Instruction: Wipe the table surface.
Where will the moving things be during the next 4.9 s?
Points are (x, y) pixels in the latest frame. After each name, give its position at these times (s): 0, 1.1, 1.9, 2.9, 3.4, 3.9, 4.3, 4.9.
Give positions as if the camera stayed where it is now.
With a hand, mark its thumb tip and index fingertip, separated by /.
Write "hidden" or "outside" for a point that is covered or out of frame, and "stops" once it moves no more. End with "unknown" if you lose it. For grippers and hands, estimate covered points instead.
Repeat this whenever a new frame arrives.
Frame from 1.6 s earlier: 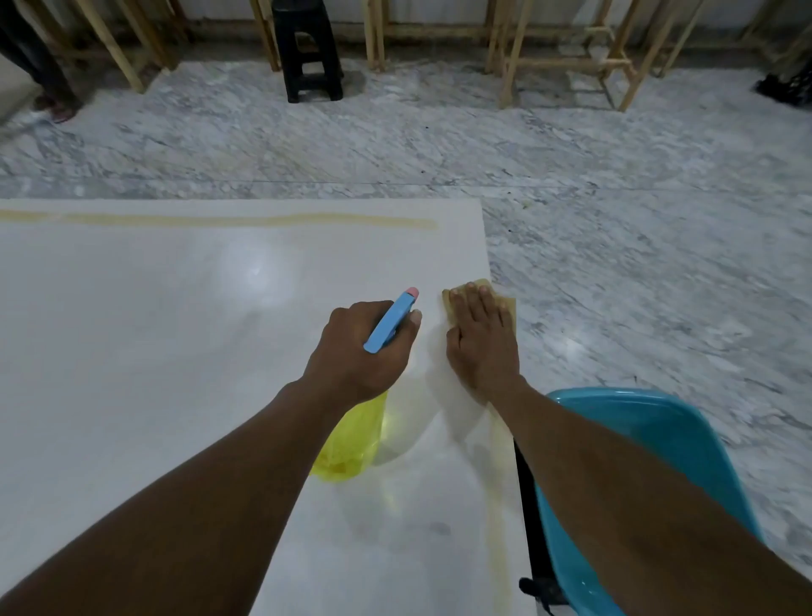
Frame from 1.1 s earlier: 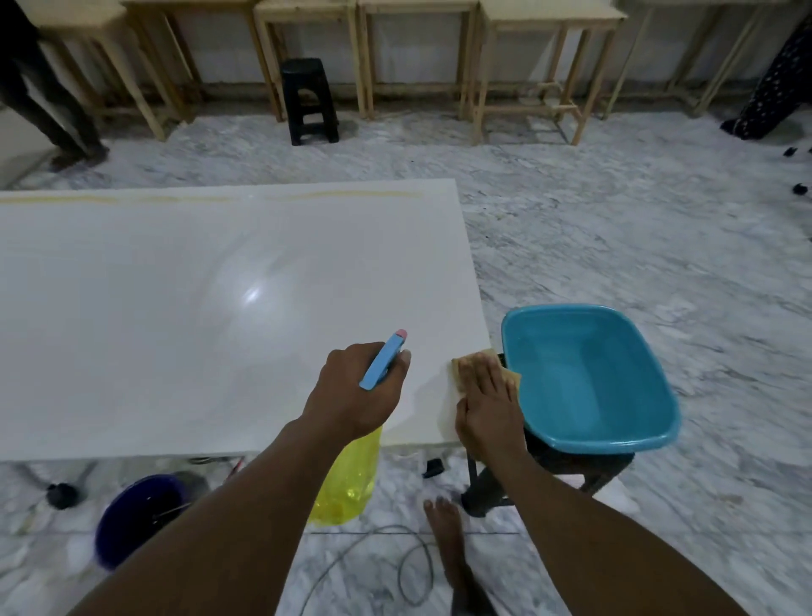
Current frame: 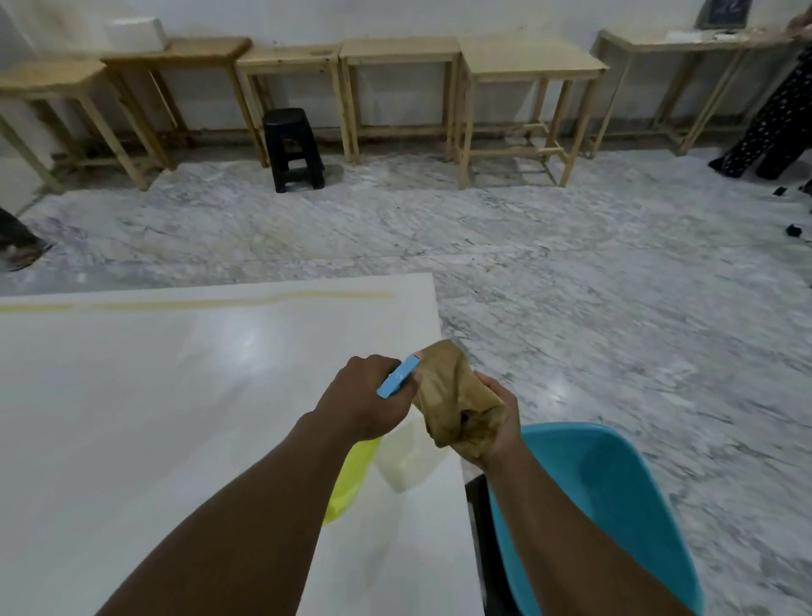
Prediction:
yellow spray bottle with blue trigger: (362, 451) (379, 348) (373, 567) outside outside (751, 393) (721, 276) (585, 192)
tan wiping cloth: (457, 399) (427, 295) (451, 469) outside outside outside (756, 234) (571, 149)
left hand: (416, 372)/(393, 398) (416, 296)/(402, 311) (422, 461)/(400, 496) outside outside (763, 287)/(748, 320) (711, 201)/(723, 223) (550, 144)/(571, 156)
right hand: (476, 383)/(459, 392) (427, 297)/(425, 285) (455, 483)/(449, 449) outside outside outside (769, 210)/(733, 234) (570, 130)/(563, 150)

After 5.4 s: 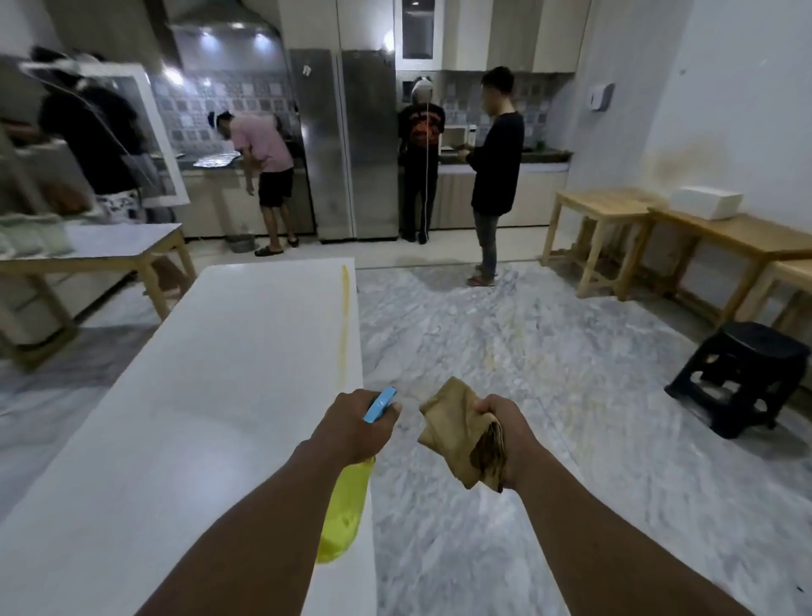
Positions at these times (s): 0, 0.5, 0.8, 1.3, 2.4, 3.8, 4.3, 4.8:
yellow spray bottle with blue trigger: (353, 480) (375, 336) (356, 294) (338, 259) (305, 253) (312, 310) (318, 298) (313, 266)
tan wiping cloth: (462, 433) (412, 295) (383, 268) (360, 243) (326, 256) (334, 312) (339, 281) (328, 254)
left hand: (394, 405)/(374, 429) (389, 295)/(384, 304) (372, 268)/(365, 273) (353, 241)/(344, 245) (304, 242)/(303, 246) (313, 287)/(313, 292) (325, 275)/(322, 281) (320, 250)/(316, 256)
right hand: (475, 410)/(454, 419) (420, 279)/(403, 290) (388, 257)/(375, 267) (364, 236)/(356, 242) (318, 259)/(321, 254) (329, 317)/(328, 312) (342, 277)/(332, 280) (331, 249)/(325, 252)

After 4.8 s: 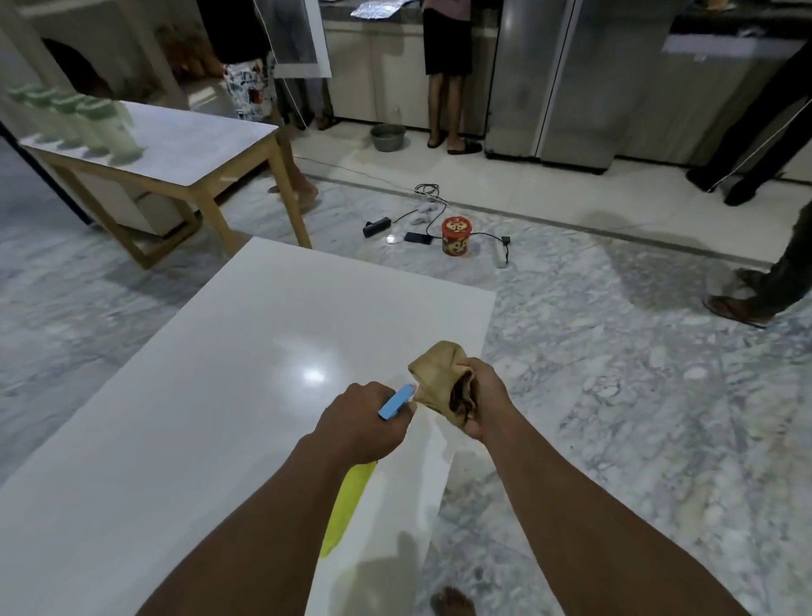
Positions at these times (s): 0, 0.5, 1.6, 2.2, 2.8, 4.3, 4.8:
yellow spray bottle with blue trigger: (358, 476) (369, 400) outside (390, 490) (374, 439) outside hidden
tan wiping cloth: (443, 380) (432, 302) (424, 517) (478, 382) (466, 318) outside outside
left hand: (410, 402)/(387, 428) (400, 337)/(387, 356) (368, 534)/(347, 561) (445, 412)/(421, 437) (407, 368)/(392, 390) outside unknown
right hand: (456, 367)/(440, 366) (424, 319)/(416, 302) (436, 496)/(401, 499) (490, 361)/(470, 372) (446, 327)/(454, 310) outside outside

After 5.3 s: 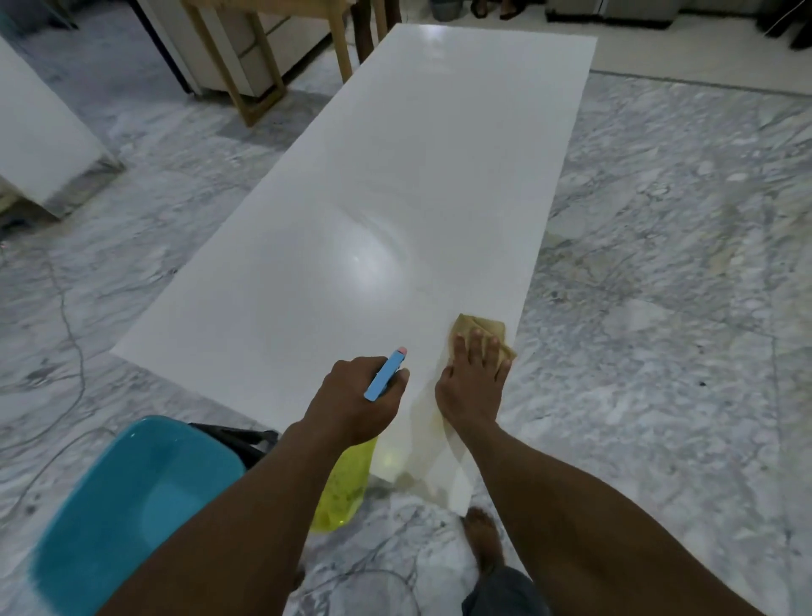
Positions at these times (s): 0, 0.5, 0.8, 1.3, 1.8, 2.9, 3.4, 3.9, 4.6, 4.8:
yellow spray bottle with blue trigger: (354, 457) outside outside (406, 547) (601, 354) (594, 73) (586, 39) (589, 46) (546, 124) (525, 167)
tan wiping cloth: (480, 343) (423, 470) (387, 557) (549, 447) (686, 283) (627, 46) (594, 35) (591, 46) (568, 120) (555, 164)
left hand: (402, 366)/(382, 394) (323, 529)/(296, 553) (337, 554)/(311, 578) (509, 486)/(469, 505) (677, 307)/(648, 319) (624, 39)/(611, 50) (609, 14)/(597, 21) (606, 25)/(603, 25) (566, 91)/(561, 95) (547, 131)/(541, 135)
right hand: (454, 363)/(464, 331) (407, 517)/(410, 466) (402, 542)/(382, 531) (585, 431)/(535, 436) (712, 262)/(666, 270) (640, 18)/(622, 45) (595, 31)/(597, 24) (589, 50)/(589, 42) (567, 124)/(567, 114) (552, 168)/(554, 156)

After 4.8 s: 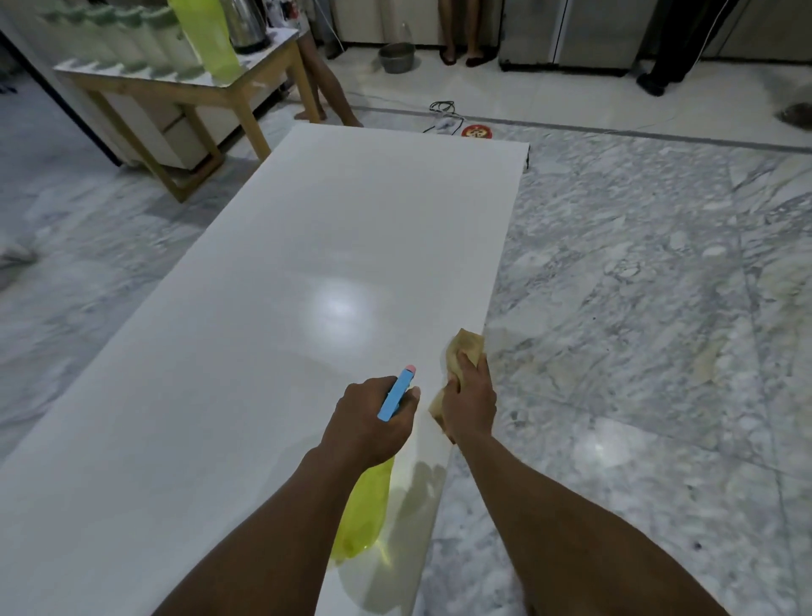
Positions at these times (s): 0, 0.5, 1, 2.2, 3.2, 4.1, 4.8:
yellow spray bottle with blue trigger: (370, 480) outside outside hidden hidden outside outside
tan wiping cloth: (461, 368) (402, 583) outside outside outside outside outside
left hand: (416, 388)/(399, 414) outside outside unknown
right hand: (456, 378)/(460, 352) (394, 602)/(404, 555) outside unknown

